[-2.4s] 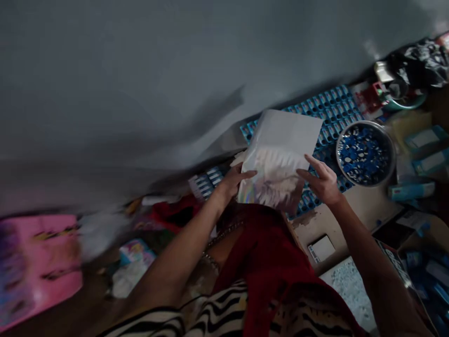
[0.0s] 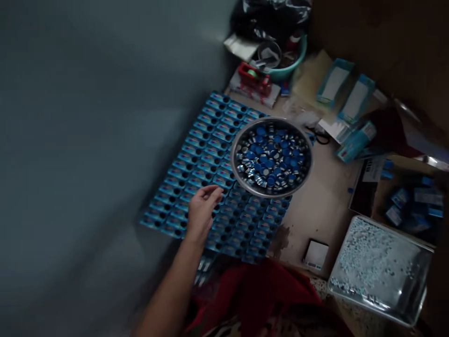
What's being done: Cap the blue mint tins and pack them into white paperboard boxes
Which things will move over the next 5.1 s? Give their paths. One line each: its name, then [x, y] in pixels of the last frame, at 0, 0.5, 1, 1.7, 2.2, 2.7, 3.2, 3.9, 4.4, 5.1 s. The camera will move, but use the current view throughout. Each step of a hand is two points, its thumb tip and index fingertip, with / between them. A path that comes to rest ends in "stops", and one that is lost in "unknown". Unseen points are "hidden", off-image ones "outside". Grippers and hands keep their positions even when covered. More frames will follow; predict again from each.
handful of blue and silver caps: hidden hidden [261, 155] [265, 154] [245, 174] [221, 246] [234, 254] [234, 258] [239, 259] [239, 256]
small blue cap: hidden hidden hidden [295, 223] [264, 265] hidden hidden hidden hidden hidden
left hand: [224, 188]/[217, 187] [272, 153]/[266, 147] [258, 139]/[265, 139] [251, 142]/[264, 138] [228, 166]/[239, 161] [214, 235]/[223, 228] [232, 242]/[238, 239] [233, 246]/[241, 243] [240, 246]/[245, 244] [240, 242]/[250, 239]

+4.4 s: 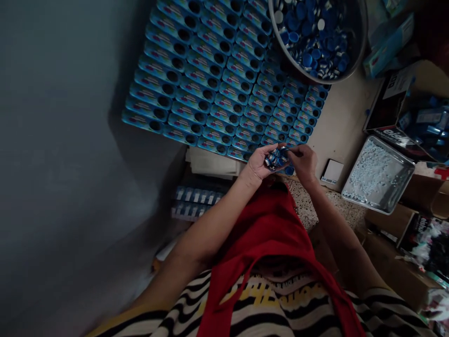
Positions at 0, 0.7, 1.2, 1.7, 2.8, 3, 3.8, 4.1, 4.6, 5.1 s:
handful of blue and silver caps: [276, 159] [275, 158] [286, 160] [276, 148] [281, 143] [281, 142] [277, 136] [274, 125] [281, 125] [280, 119]
small blue cap: hidden hidden hidden hidden hidden hidden hidden hidden [300, 129] [313, 119]
left hand: [277, 146]/[282, 143] [275, 143]/[284, 142] [287, 146]/[293, 146] [277, 133]/[285, 133] [277, 131]/[288, 124] [279, 130]/[290, 123] [273, 126]/[281, 116] [270, 113]/[278, 103] [276, 114]/[285, 101] [273, 109]/[280, 99]
right hand: [290, 151]/[290, 152] [298, 153]/[301, 150] [302, 148]/[297, 146] [302, 145]/[303, 140] [304, 136]/[304, 133] [297, 142]/[293, 141] [312, 135]/[309, 131] [310, 128]/[308, 128] [295, 125]/[296, 127] [315, 122]/[312, 120]

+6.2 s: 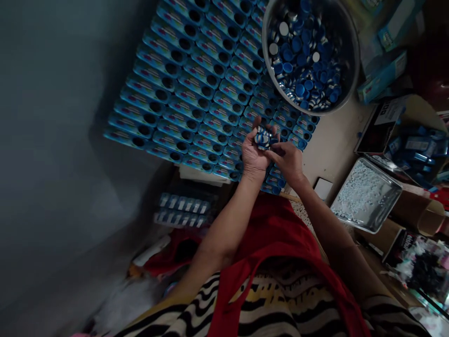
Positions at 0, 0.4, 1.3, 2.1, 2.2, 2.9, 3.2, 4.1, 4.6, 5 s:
handful of blue and silver caps: [264, 138] [259, 133] [253, 141] [241, 138] [241, 139] [245, 140] [247, 144] [235, 140] [234, 145] [235, 144]
small blue cap: [272, 149] [286, 134] hidden hidden hidden hidden hidden hidden hidden hidden
small blue cap: hidden hidden hidden hidden hidden hidden hidden hidden [266, 155] [276, 152]
left hand: [257, 129]/[259, 115] [248, 122]/[254, 111] [245, 129]/[248, 120] [231, 126]/[239, 114] [232, 127]/[239, 114] [235, 135]/[236, 118] [237, 137]/[238, 121] [227, 128]/[224, 111] [226, 135]/[227, 125] [224, 133]/[229, 130]
right hand: [267, 151]/[270, 150] [287, 137]/[283, 134] [270, 142]/[271, 142] [264, 135]/[268, 135] [248, 141]/[253, 141] [250, 152]/[249, 151] [246, 155]/[246, 155] [273, 143]/[277, 140] [264, 155]/[265, 153] [275, 153]/[276, 149]

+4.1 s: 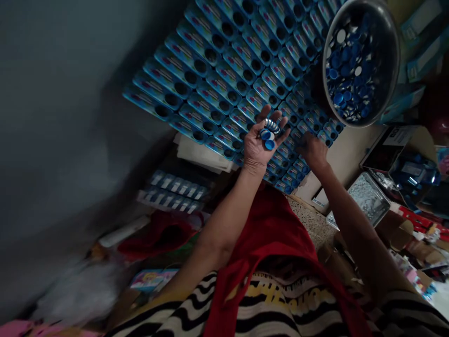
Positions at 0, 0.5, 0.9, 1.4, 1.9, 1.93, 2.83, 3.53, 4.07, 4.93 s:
handful of blue and silver caps: [269, 133] [266, 137] [267, 137] [274, 153] [265, 150] [265, 150] [258, 157] [261, 160] [252, 169] [264, 175]
left hand: [265, 119]/[268, 102] [261, 126]/[266, 116] [259, 123]/[267, 121] [274, 138]/[281, 137] [260, 136]/[269, 136] [261, 136]/[269, 136] [253, 139]/[265, 144] [254, 142]/[269, 146] [245, 151]/[256, 157] [260, 157]/[268, 161]
right hand: [298, 142]/[301, 140] [290, 153]/[290, 151] [296, 153]/[297, 148] [273, 147]/[272, 147] [291, 162]/[290, 162] [290, 162]/[290, 162] [286, 164]/[285, 162] [279, 161]/[279, 157] unknown

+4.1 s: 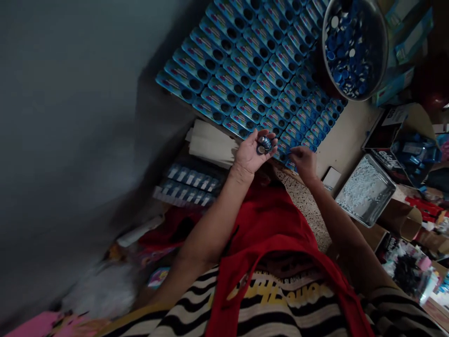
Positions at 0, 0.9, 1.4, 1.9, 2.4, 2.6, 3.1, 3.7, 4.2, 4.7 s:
handful of blue and silver caps: [264, 145] [275, 151] [277, 136] [269, 114] [277, 129] [283, 132] [273, 123] [282, 133] [266, 126] [281, 144]
small blue cap: hidden hidden hidden hidden hidden [291, 121] [294, 104] hidden hidden hidden
left hand: [257, 129]/[267, 132] [270, 135]/[278, 136] [279, 130]/[283, 123] [269, 108]/[269, 103] [280, 115]/[277, 115] [290, 121]/[285, 120] [271, 110]/[270, 112] [284, 117]/[282, 121] [253, 107]/[269, 109] [271, 125]/[281, 132]

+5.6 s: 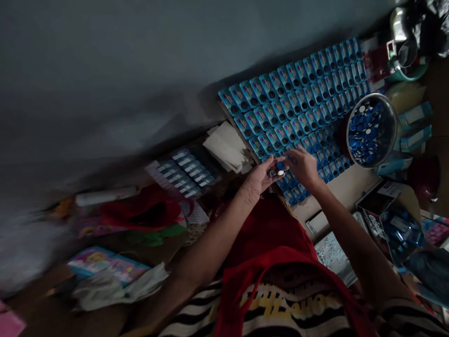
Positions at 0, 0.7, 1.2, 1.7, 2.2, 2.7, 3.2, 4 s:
handful of blue and silver caps: [277, 170] [255, 172] [268, 170] [266, 186] hidden hidden hidden hidden
left hand: [273, 155]/[283, 159] [252, 157]/[263, 157] [264, 153]/[274, 154] [269, 170]/[278, 172] [249, 159]/[261, 159] [242, 159]/[266, 159] [243, 189]/[246, 187] [364, 147]/[364, 140]
right hand: [286, 158]/[284, 157] [293, 161]/[293, 162] [291, 160]/[294, 157] [276, 186]/[271, 181] [285, 163]/[285, 161] [253, 182]/[254, 178] [278, 169]/[276, 169] unknown

